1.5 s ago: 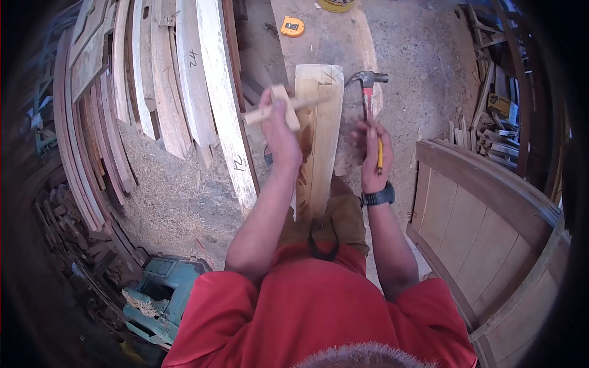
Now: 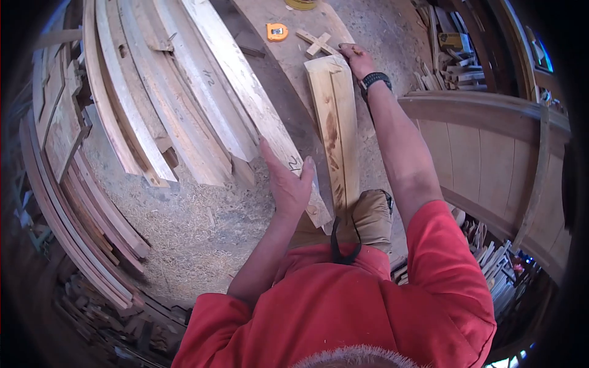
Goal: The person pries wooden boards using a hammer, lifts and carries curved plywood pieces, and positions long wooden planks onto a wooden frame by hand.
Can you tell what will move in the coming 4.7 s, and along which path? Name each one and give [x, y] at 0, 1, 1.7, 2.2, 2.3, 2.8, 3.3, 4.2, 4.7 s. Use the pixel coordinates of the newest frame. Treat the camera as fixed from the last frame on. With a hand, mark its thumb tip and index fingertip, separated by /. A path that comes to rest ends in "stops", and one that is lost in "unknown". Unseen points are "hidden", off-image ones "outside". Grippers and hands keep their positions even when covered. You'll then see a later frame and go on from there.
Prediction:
yellow pencil: hidden [380, 223] [286, 268] [185, 252] [157, 242] [89, 207] [124, 235] [131, 268] hidden
left hand: [308, 161]/[263, 141] [305, 171]/[266, 148] [209, 282]/[210, 280] [159, 274]/[163, 272] [145, 271]/[149, 268] [128, 255]/[130, 251] [97, 234]/[100, 230] [98, 233]/[101, 229] [111, 226]/[115, 220]
right hand: [340, 47]/[338, 46] [377, 234]/[377, 229] [283, 274]/[291, 274] [183, 257]/[193, 257] [155, 248]/[163, 247] [90, 215]/[96, 209] [122, 240]/[125, 229] [129, 271]/[128, 261] [156, 273]/[156, 273]

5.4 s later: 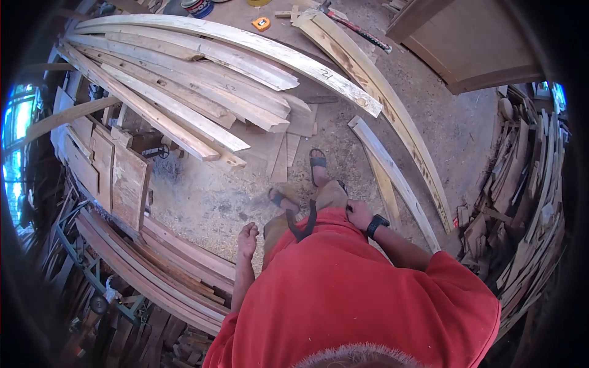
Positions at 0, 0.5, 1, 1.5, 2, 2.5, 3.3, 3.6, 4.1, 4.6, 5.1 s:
red-handled claw hammer: [354, 28] [354, 28] [354, 28] [354, 28] [346, 18] [304, 34] [114, 216] [100, 215] [88, 217] [68, 214] [57, 180]
left hand: [255, 226]/[254, 223] [248, 206]/[246, 205] [255, 215]/[253, 214] [255, 222]/[253, 220] [260, 238]/[258, 236] [238, 262]/[240, 260] [187, 279]/[191, 277] [172, 277]/[176, 274] [141, 275]/[145, 274] [115, 249]/[118, 247] [94, 233]/[98, 233]
right hand: [345, 210]/[346, 207] [355, 197]/[355, 195] [362, 203]/[357, 199] [384, 57]/[386, 43] [370, 40]/[373, 33] [305, 87]/[318, 86] [125, 234]/[127, 231] [106, 230]/[108, 227] [90, 232]/[91, 227] [61, 218]/[60, 214] [46, 179]/[49, 178]

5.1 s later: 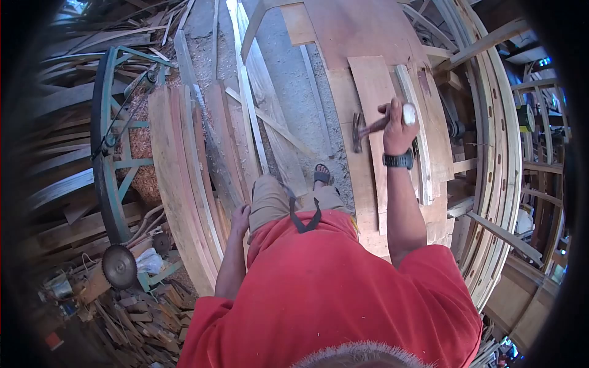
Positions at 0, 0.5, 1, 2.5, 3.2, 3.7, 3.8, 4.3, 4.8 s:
red-handled claw hammer: [377, 125] [354, 101] [330, 45] [340, 8] [340, 29] [339, 11] [340, 9] [347, 20] [352, 21]
left hand: [248, 205]/[247, 205] [253, 159]/[253, 159] [234, 136]/[234, 140] [302, 30]/[298, 39] stops
right hand: [391, 100]/[391, 108] [330, 38]/[337, 46] [332, 4]/[334, 11] [337, 1]/[342, 5] [340, 4]/[343, 10] [336, 16]/[339, 17] [335, 15]/[339, 16] [346, 14]/[349, 18] [367, 31]/[367, 34]

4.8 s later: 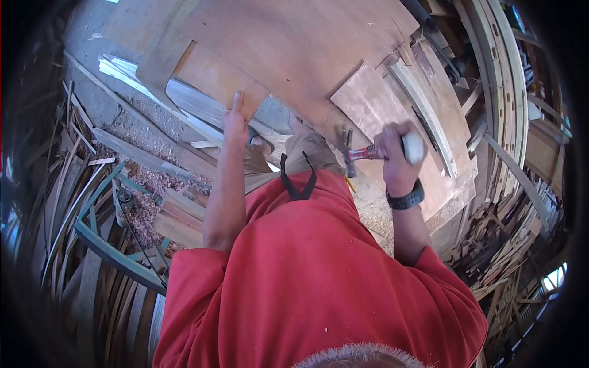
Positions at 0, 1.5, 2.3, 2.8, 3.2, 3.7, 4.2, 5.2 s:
red-handled claw hammer: [370, 153] [398, 108] [461, 42] [457, 37] [454, 33] [449, 27] [433, 19] outside
right hand: [385, 132]/[389, 143] [399, 61]/[404, 70] outside/[491, 7] unknown

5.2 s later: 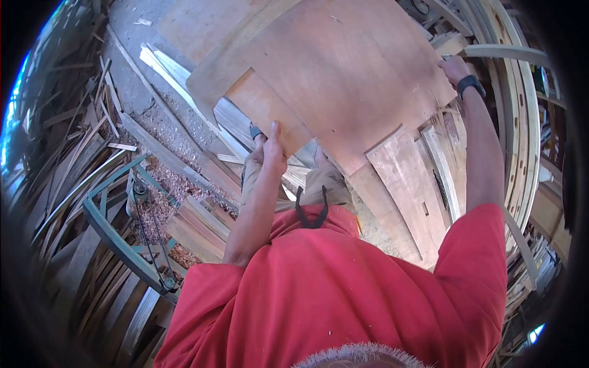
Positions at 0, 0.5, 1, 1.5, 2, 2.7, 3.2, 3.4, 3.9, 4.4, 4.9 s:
red-handled claw hammer: [445, 61] [427, 150] [348, 174] [304, 229] [294, 188] [300, 201] [296, 191] [309, 222] [305, 215] [299, 193] [360, 233]
left hand: [276, 124]/[280, 125] [262, 111]/[272, 114] [264, 105]/[264, 113] [255, 101]/[258, 105] [247, 90]/[252, 97] [244, 88]/[251, 91] [245, 89]/[253, 92] [246, 88]/[248, 94] [246, 88]/[252, 90] [250, 94]/[257, 95] [241, 85]/[252, 86]
right hand: [438, 58]/[445, 67] [496, 190]/[486, 186] [325, 210]/[335, 202] [283, 248]/[285, 252] [275, 213]/[279, 214] [283, 224]/[287, 227] [278, 218]/[283, 219] [289, 230]/[293, 233] [282, 240]/[286, 241] [276, 224]/[279, 222] [317, 249]/[323, 251]

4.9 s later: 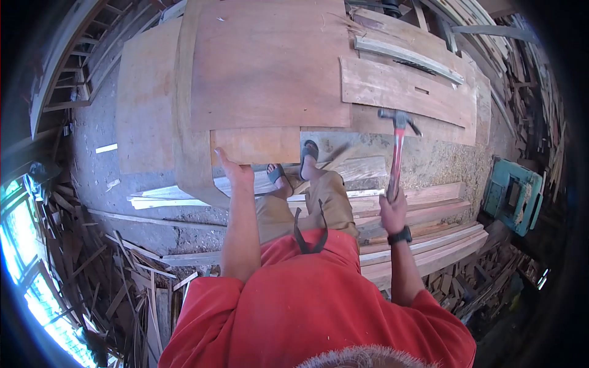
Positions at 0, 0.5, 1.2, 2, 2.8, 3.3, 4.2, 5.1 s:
red-handled claw hammer: [398, 155] [380, 73] [380, 63] [369, 58] [365, 60] [369, 58] [378, 68] [378, 68]
large pale plywood sheet: [150, 99] [150, 99] [158, 78] [144, 84] [139, 96] [120, 101] [80, 113] [97, 150]
reddish plywood sheet: [269, 66] [269, 66] [266, 65] [269, 73] [263, 71] [262, 70] [249, 13] [266, 60]
narrow curved plywood strip: [186, 101] [186, 101] [205, 55] [181, 59] [179, 88] [168, 92] [159, 44] [171, 89]
left hand: [217, 148]/[225, 143] [215, 145]/[225, 140] [212, 145]/[222, 142] [218, 150]/[234, 157] [122, 163]/[134, 162] [100, 176]/[108, 175] [47, 224]/[61, 220] [56, 245]/[66, 241]
right hand: [383, 198]/[388, 196] [378, 108]/[386, 106] [377, 97]/[384, 86] [377, 94]/[383, 86] [369, 88]/[380, 87] [370, 87]/[382, 89] [358, 27]/[365, 13] outside

